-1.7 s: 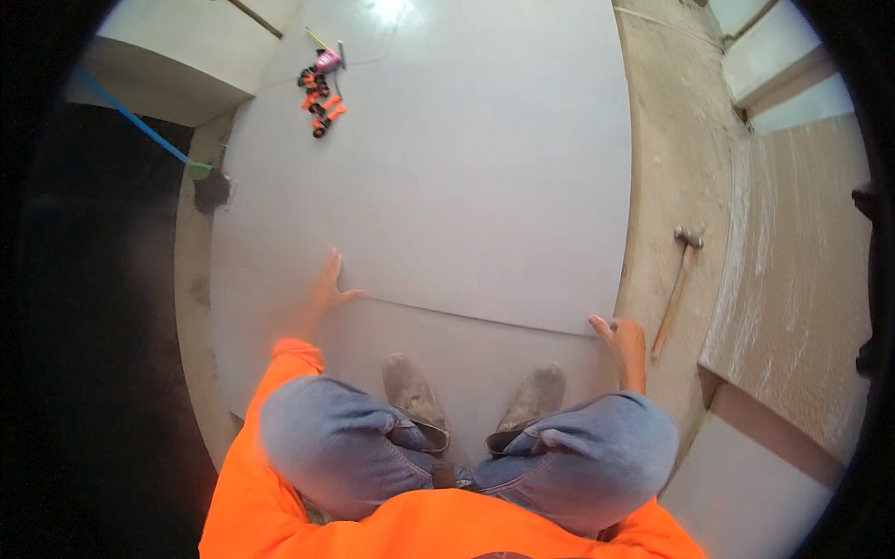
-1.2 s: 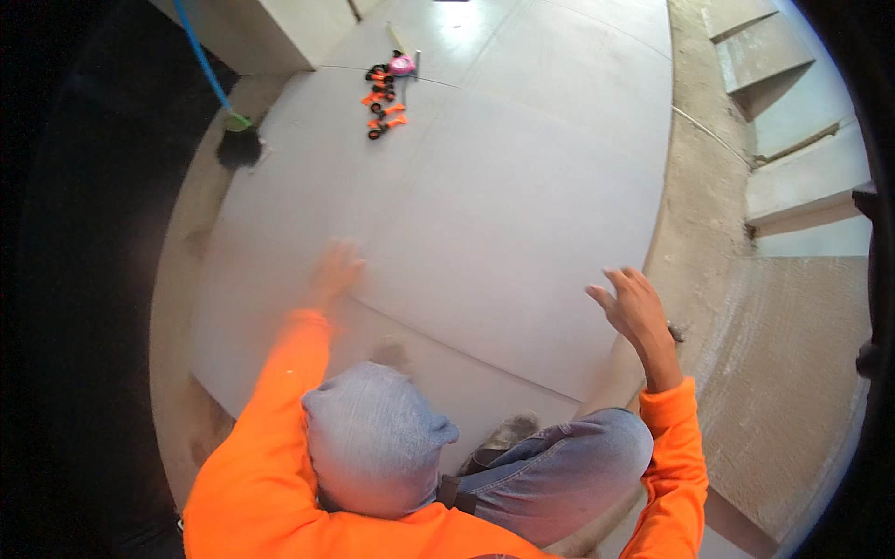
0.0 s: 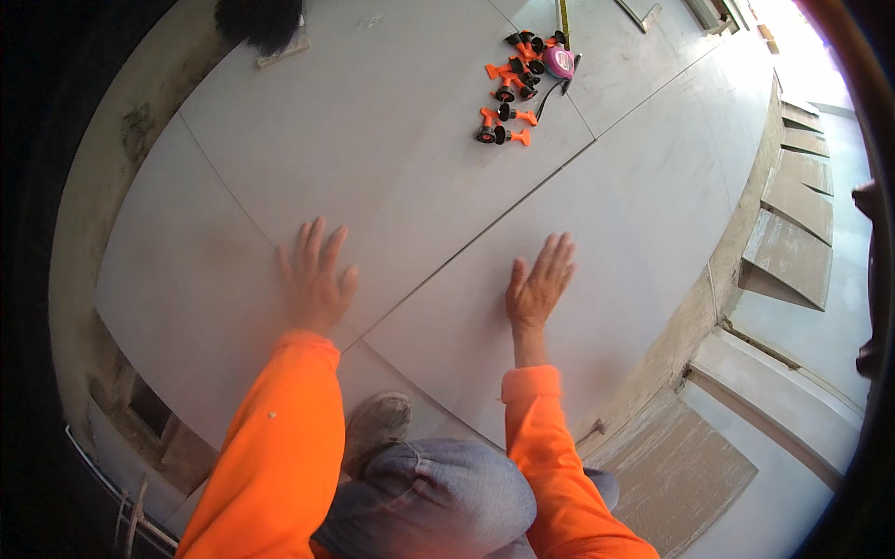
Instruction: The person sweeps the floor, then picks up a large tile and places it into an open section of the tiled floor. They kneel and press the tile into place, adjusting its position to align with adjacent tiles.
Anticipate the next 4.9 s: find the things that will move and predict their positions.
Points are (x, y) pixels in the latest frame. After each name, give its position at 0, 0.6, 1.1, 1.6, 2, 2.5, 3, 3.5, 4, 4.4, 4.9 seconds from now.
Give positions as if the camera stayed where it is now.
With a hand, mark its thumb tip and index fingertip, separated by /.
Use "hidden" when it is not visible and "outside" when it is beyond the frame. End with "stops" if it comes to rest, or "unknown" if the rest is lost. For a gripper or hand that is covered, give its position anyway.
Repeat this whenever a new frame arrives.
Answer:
large light grey floor tile: (548, 300) (538, 315) (540, 304) (551, 306) (554, 318) (557, 312) (558, 299) (562, 303) (560, 304) (562, 304) (551, 323)
left hand: (351, 272)/(341, 233) (349, 280)/(339, 243) (355, 262)/(345, 223) (361, 267)/(352, 228) (356, 269)/(348, 233) (358, 276)/(351, 238) (365, 351)/(370, 330) (362, 345)/(369, 332) (365, 346)/(370, 333) (363, 352)/(367, 334) (369, 348)/(367, 317)
right hand: (522, 260)/(560, 239) (464, 272)/(505, 243) (411, 314)/(443, 276) (416, 323)/(442, 286) (424, 328)/(451, 295) (569, 371)/(590, 369) (586, 398)/(584, 403) (585, 401)/(580, 404) (587, 401)/(580, 403) (580, 391)/(591, 398) (433, 332)/(459, 300)

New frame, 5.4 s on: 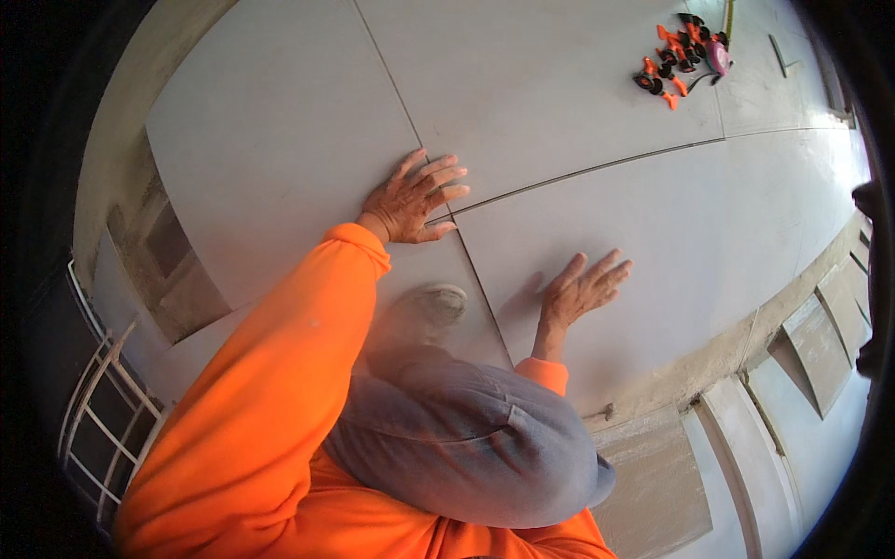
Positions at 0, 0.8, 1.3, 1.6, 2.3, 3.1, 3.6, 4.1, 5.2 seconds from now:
large light grey floor tile: (640, 268) (659, 258) (634, 261) (631, 257) (630, 270) (633, 253) (637, 252) (627, 254) (660, 221)
left hand: (448, 221)/(462, 188) (458, 217)/(473, 183) (445, 221)/(460, 189) (438, 222)/(452, 190) (440, 225)/(455, 191) (442, 197)/(453, 163) (444, 197)/(453, 160) (439, 190)/(446, 146) (431, 185)/(439, 144)
right hand: (571, 252)/(610, 250) (588, 246)/(628, 249) (577, 247)/(617, 243) (556, 243)/(596, 243) (557, 252)/(596, 253) (564, 242)/(603, 242) (562, 240)/(602, 239) (610, 206)/(640, 204) (637, 185)/(665, 185)

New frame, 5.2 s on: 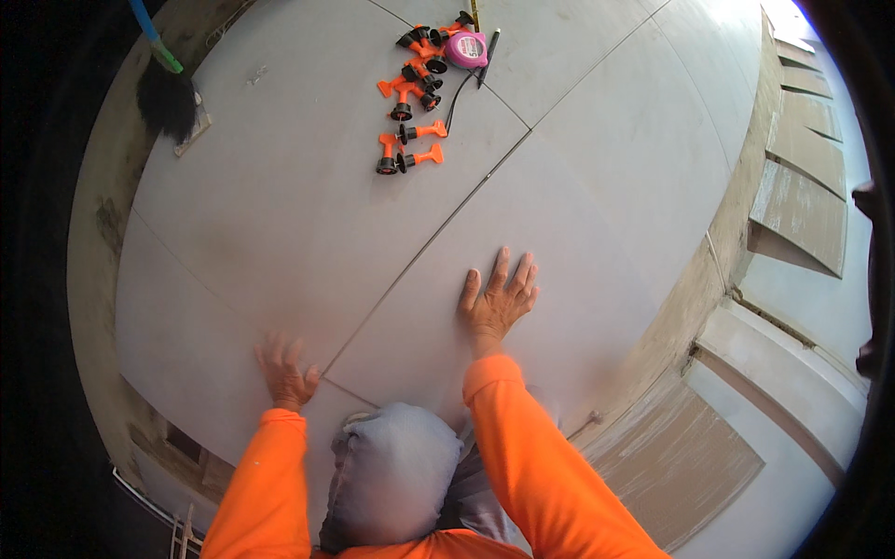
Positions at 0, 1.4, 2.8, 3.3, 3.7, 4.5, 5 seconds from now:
large light grey floor tile: (512, 291) (514, 292) (507, 320) (515, 324) (508, 328) (523, 297) (515, 290)
left hand: (312, 365)/(296, 340) (310, 370)/(296, 346) (328, 368)/(307, 346) (331, 374)/(306, 353) (320, 372)/(309, 354) (310, 361)/(303, 338) (309, 365)/(300, 343)
right hand: (471, 272)/(504, 249) (473, 276)/(505, 253) (488, 274)/(525, 251) (481, 279)/(521, 255) (478, 284)/(517, 262) (478, 274)/(515, 252) (471, 273)/(505, 251)

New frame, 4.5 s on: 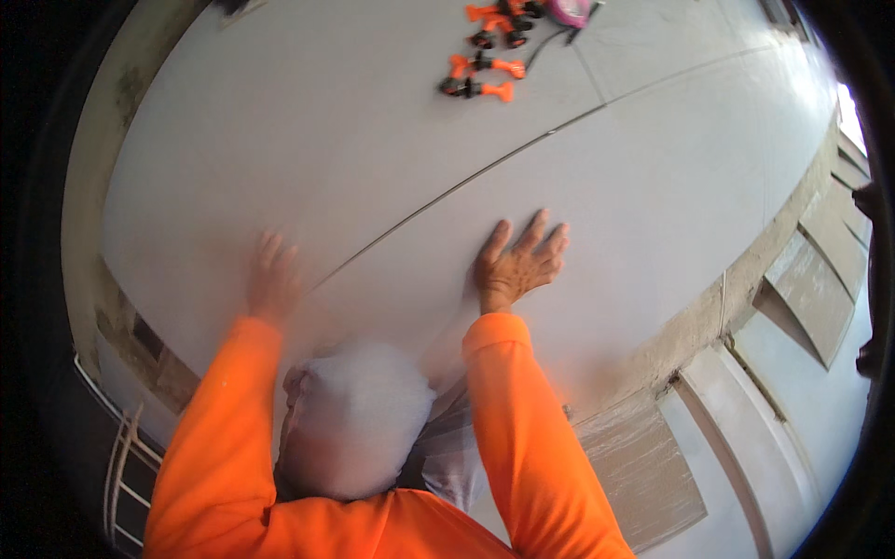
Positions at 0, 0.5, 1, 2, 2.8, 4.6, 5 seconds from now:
large light grey floor tile: (543, 260) (538, 250) (524, 261) (502, 313) (534, 269) (547, 276) (525, 295)
left hand: (295, 274)/(294, 246) (293, 278)/(289, 251) (293, 283)/(286, 253) (311, 302)/(306, 276) (311, 301)/(313, 286) (312, 310)/(317, 296) (313, 299)/(312, 275)
right hand: (503, 222)/(547, 211) (495, 220)/(537, 207) (495, 227)/(537, 216) (493, 254)/(530, 233) (587, 355)/(595, 358) (589, 375)/(590, 378) (548, 336)/(575, 336)

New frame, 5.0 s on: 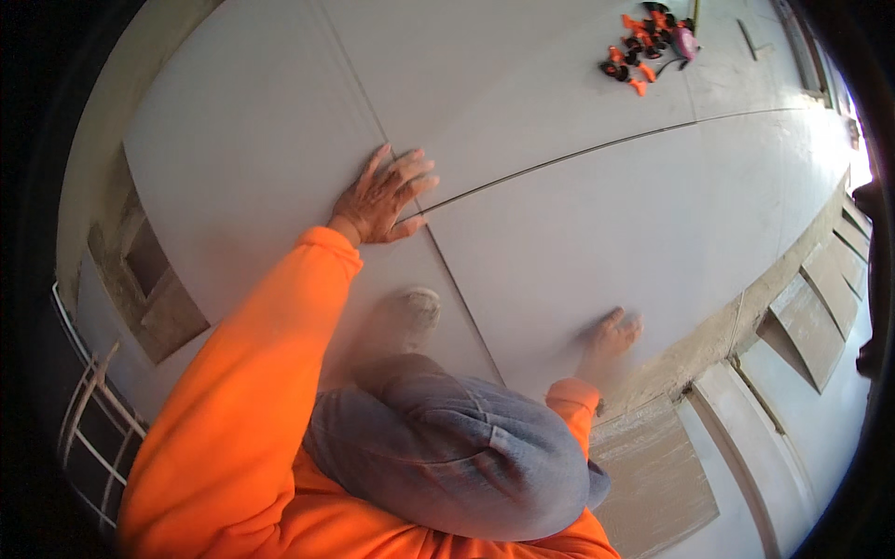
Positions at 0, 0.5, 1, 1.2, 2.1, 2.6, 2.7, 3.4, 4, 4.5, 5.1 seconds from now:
large light grey floor tile: (618, 261) (616, 265) (567, 181) (647, 276) (715, 294) (735, 191) (736, 184) (508, 105) stops
left hand: (419, 215)/(437, 181) (402, 184)/(428, 156) (269, 220)/(266, 176) (453, 388)/(453, 363) (760, 317)/(765, 292) (750, 272)/(764, 227) (750, 269)/(764, 224) (766, 309)/(788, 253) (762, 410)/(766, 383) unknown
right hand: (621, 311)/(639, 317) (594, 301)/(618, 309) (670, 291)/(666, 277) (668, 382)/(664, 374) (710, 369)/(703, 365) (771, 227)/(765, 226) (773, 216)/(767, 215) (765, 320)/(762, 314) (679, 466)/(686, 463) (675, 508)/(676, 500) unknown

